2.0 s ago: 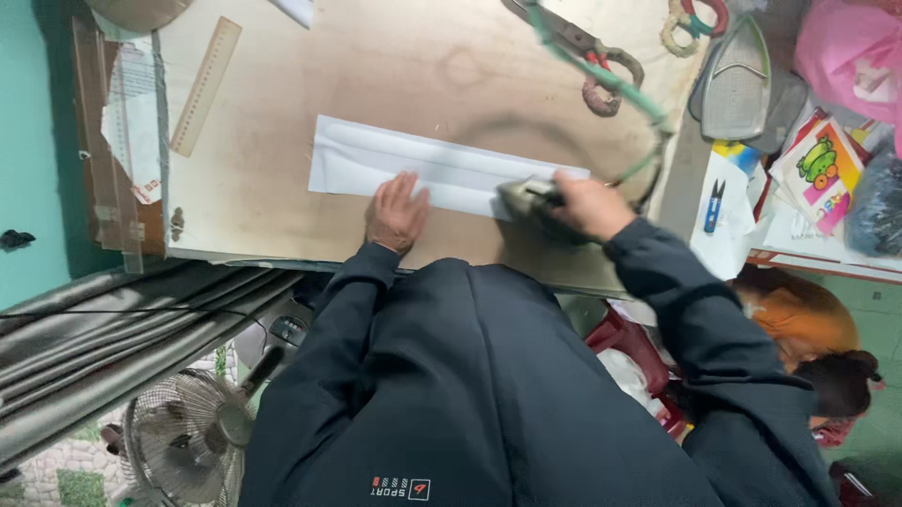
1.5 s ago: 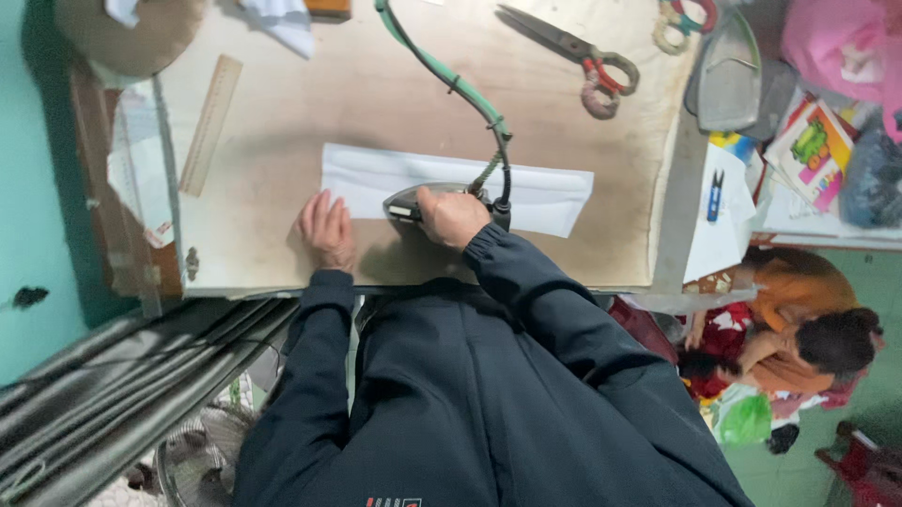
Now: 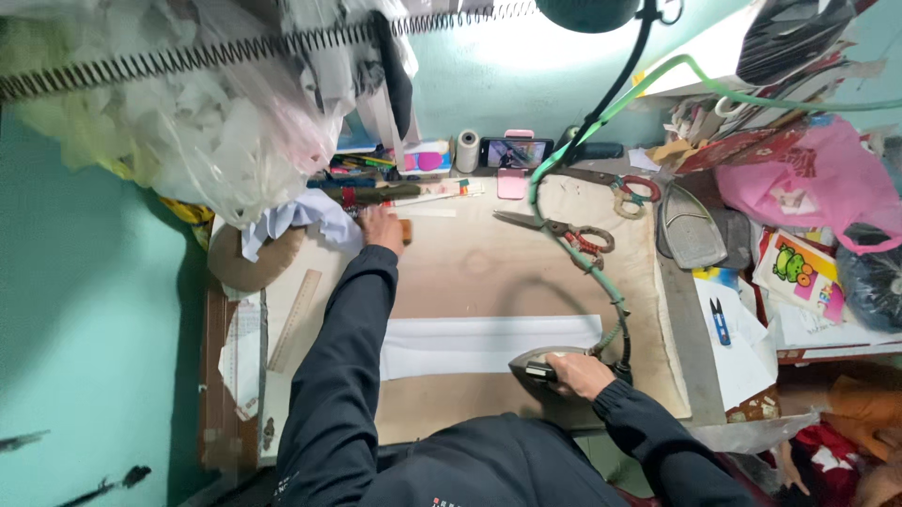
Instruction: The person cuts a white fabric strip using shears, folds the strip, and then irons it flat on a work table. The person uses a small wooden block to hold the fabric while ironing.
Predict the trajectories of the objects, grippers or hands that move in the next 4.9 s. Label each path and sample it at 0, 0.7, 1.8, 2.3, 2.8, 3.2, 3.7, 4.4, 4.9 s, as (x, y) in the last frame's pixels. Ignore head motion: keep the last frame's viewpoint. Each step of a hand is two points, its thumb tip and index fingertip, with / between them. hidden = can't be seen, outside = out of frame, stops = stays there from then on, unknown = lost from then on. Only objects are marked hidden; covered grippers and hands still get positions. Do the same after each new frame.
steam iron with green hose: (558, 369) (510, 367) (581, 360) (540, 365) (521, 364) (416, 364) (394, 362) stops
small wooden block: (399, 231) (340, 348) (331, 385) stops
left hand: (394, 234)/(392, 220) (359, 349)/(322, 342) (347, 382)/(314, 381) (347, 381)/(315, 381) (348, 381)/(315, 381) (348, 382)/(313, 382) (347, 382)/(316, 379) (334, 387)/(314, 386) (338, 385)/(318, 385)
right hand: (554, 386)/(555, 370) (500, 382)/(506, 364) (590, 381)/(587, 360) (545, 385)/(539, 363) (526, 380)/(520, 362) (408, 379)/(413, 364) (388, 371)/(393, 359) (381, 376)/(390, 368) (379, 373)/(387, 369)

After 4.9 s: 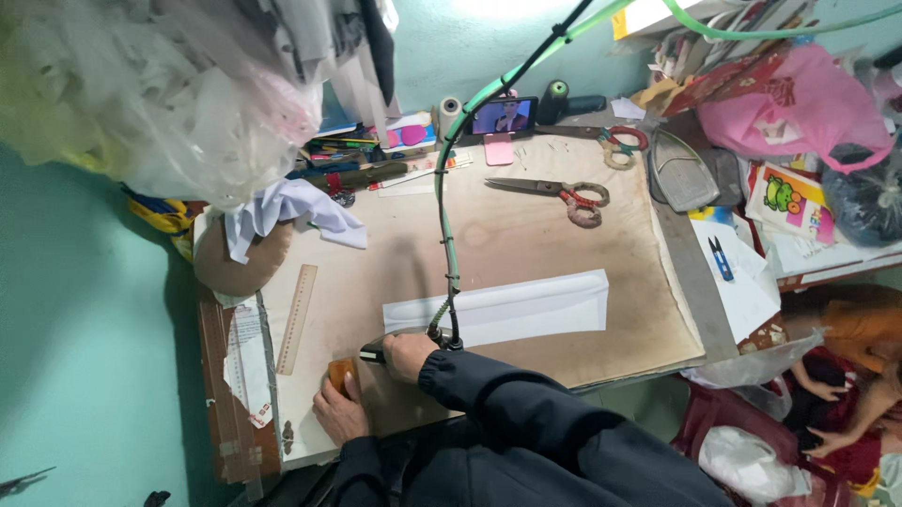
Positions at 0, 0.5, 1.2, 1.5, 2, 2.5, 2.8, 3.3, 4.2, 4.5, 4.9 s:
steam iron with green hose: (397, 349) (457, 345) (596, 317) (554, 325) (444, 345) (407, 350) (469, 347) (574, 295) (555, 297) (583, 281) (518, 299)
right hand: (389, 357)/(396, 352) (442, 353)/(449, 350) (599, 335)/(594, 318) (554, 340)/(552, 325) (437, 359)/(441, 341) (397, 360)/(403, 346) (459, 355)/(460, 335) (568, 301)/(574, 289) (546, 306)/(549, 294) (581, 288)/(582, 275) (511, 308)/(512, 296)

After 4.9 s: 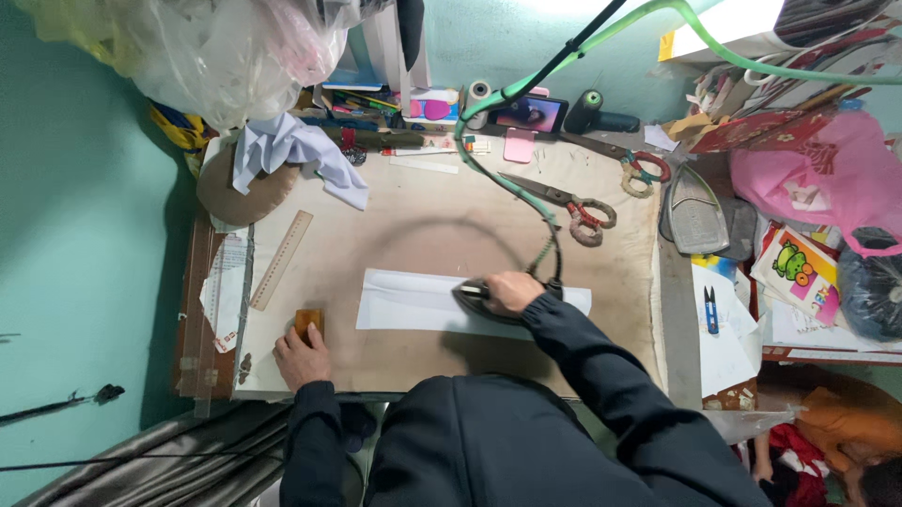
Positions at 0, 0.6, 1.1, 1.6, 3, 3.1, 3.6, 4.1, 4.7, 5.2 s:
steam iron with green hose: (496, 297) (548, 304) (524, 300) (453, 290) (484, 308) (462, 305) (405, 297) (378, 293) (370, 286) (373, 287)
right hand: (487, 304)/(492, 292) (543, 310)/(546, 297) (512, 305)/(520, 295) (441, 293)/(450, 285) (477, 314)/(481, 300) (455, 312)/(461, 298) (397, 297)/(408, 285) (358, 291)/(369, 279) (354, 278)/(372, 272) (362, 281)/(372, 276)

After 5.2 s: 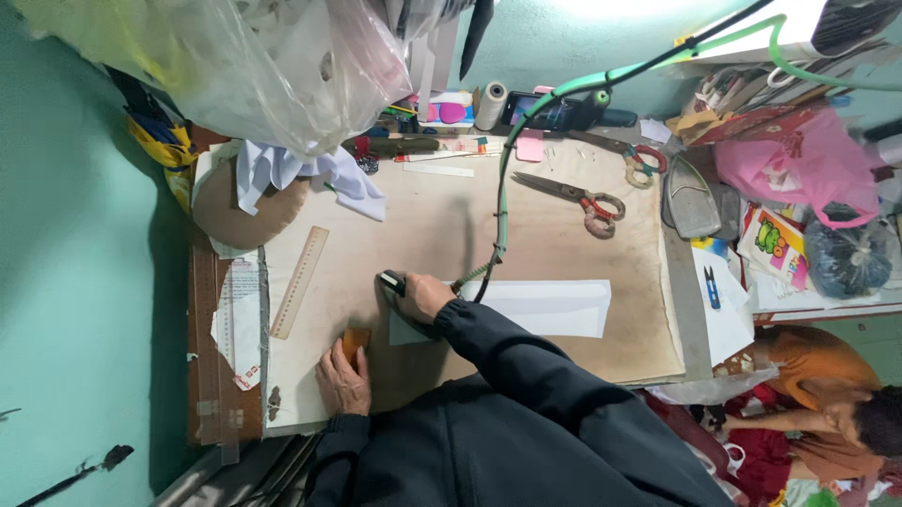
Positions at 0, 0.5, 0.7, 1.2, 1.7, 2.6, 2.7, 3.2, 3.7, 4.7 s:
steam iron with green hose: (411, 299) (418, 302) (422, 301) (428, 305) (456, 305) (515, 299) (522, 298) (449, 303) (412, 297) (599, 295)
right hand: (401, 293)/(406, 287) (395, 305)/(409, 299) (405, 301)/(413, 296) (409, 307)/(416, 296) (435, 308)/(442, 296) (505, 304)/(512, 291) (516, 304)/(521, 290) (438, 307)/(444, 292) (396, 298)/(403, 286) (603, 300)/(601, 288)

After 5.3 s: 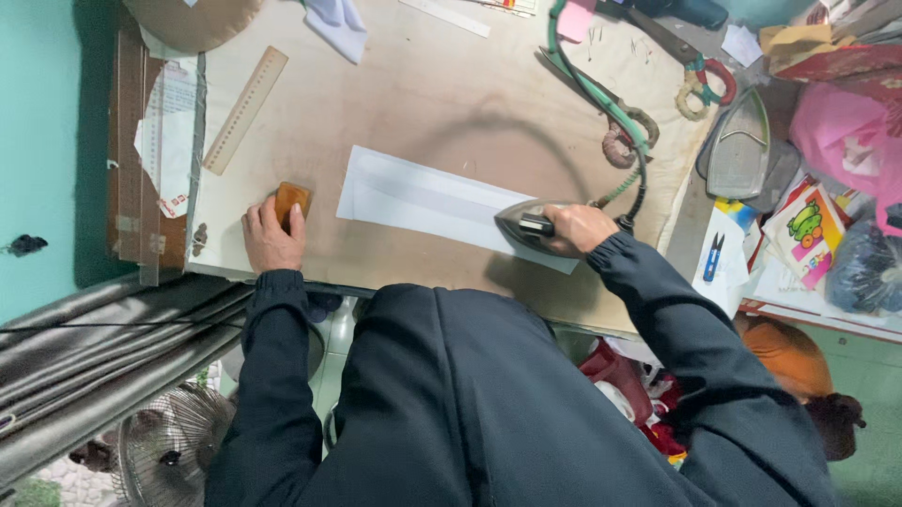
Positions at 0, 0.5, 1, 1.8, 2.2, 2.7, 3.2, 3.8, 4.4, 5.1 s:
steam iron with green hose: (548, 228) (526, 222) (497, 222) (425, 188) (415, 196) (375, 172) (376, 177) (391, 185) (485, 214) (364, 184)
right hand: (552, 243)/(552, 225) (523, 233)/(527, 213) (484, 223)/(497, 212) (416, 187)/(431, 176) (404, 197)/(419, 184) (367, 168)/(379, 154) (372, 175)/(380, 164) (374, 188)/(388, 171) (475, 220)/(481, 205) (355, 169)/(374, 161)

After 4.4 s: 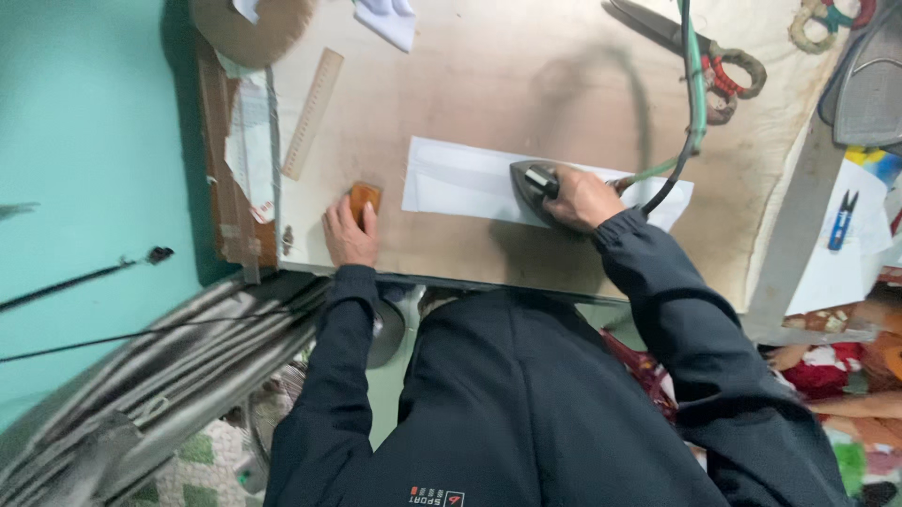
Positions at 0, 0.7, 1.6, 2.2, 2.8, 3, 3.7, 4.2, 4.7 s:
steam iron with green hose: (557, 194) (429, 176) (433, 181) (435, 175) (429, 195) (441, 200) (559, 219) (459, 209) (426, 200)
left hand: (371, 204)/(349, 195) (373, 214)/(353, 189) (372, 213)/(354, 189) (376, 213)/(353, 189) (381, 220)/(360, 191) (375, 225)/(355, 189) (387, 213)/(358, 189) (375, 202)/(337, 188) (382, 208)/(344, 189)
right hand: (546, 202)/(551, 185) (420, 161)/(438, 151) (426, 169)/(445, 156) (429, 165)/(448, 155) (422, 201)/(429, 192) (433, 211)/(439, 198) (546, 243)/(555, 227) (444, 230)/(454, 212) (413, 202)/(418, 199)

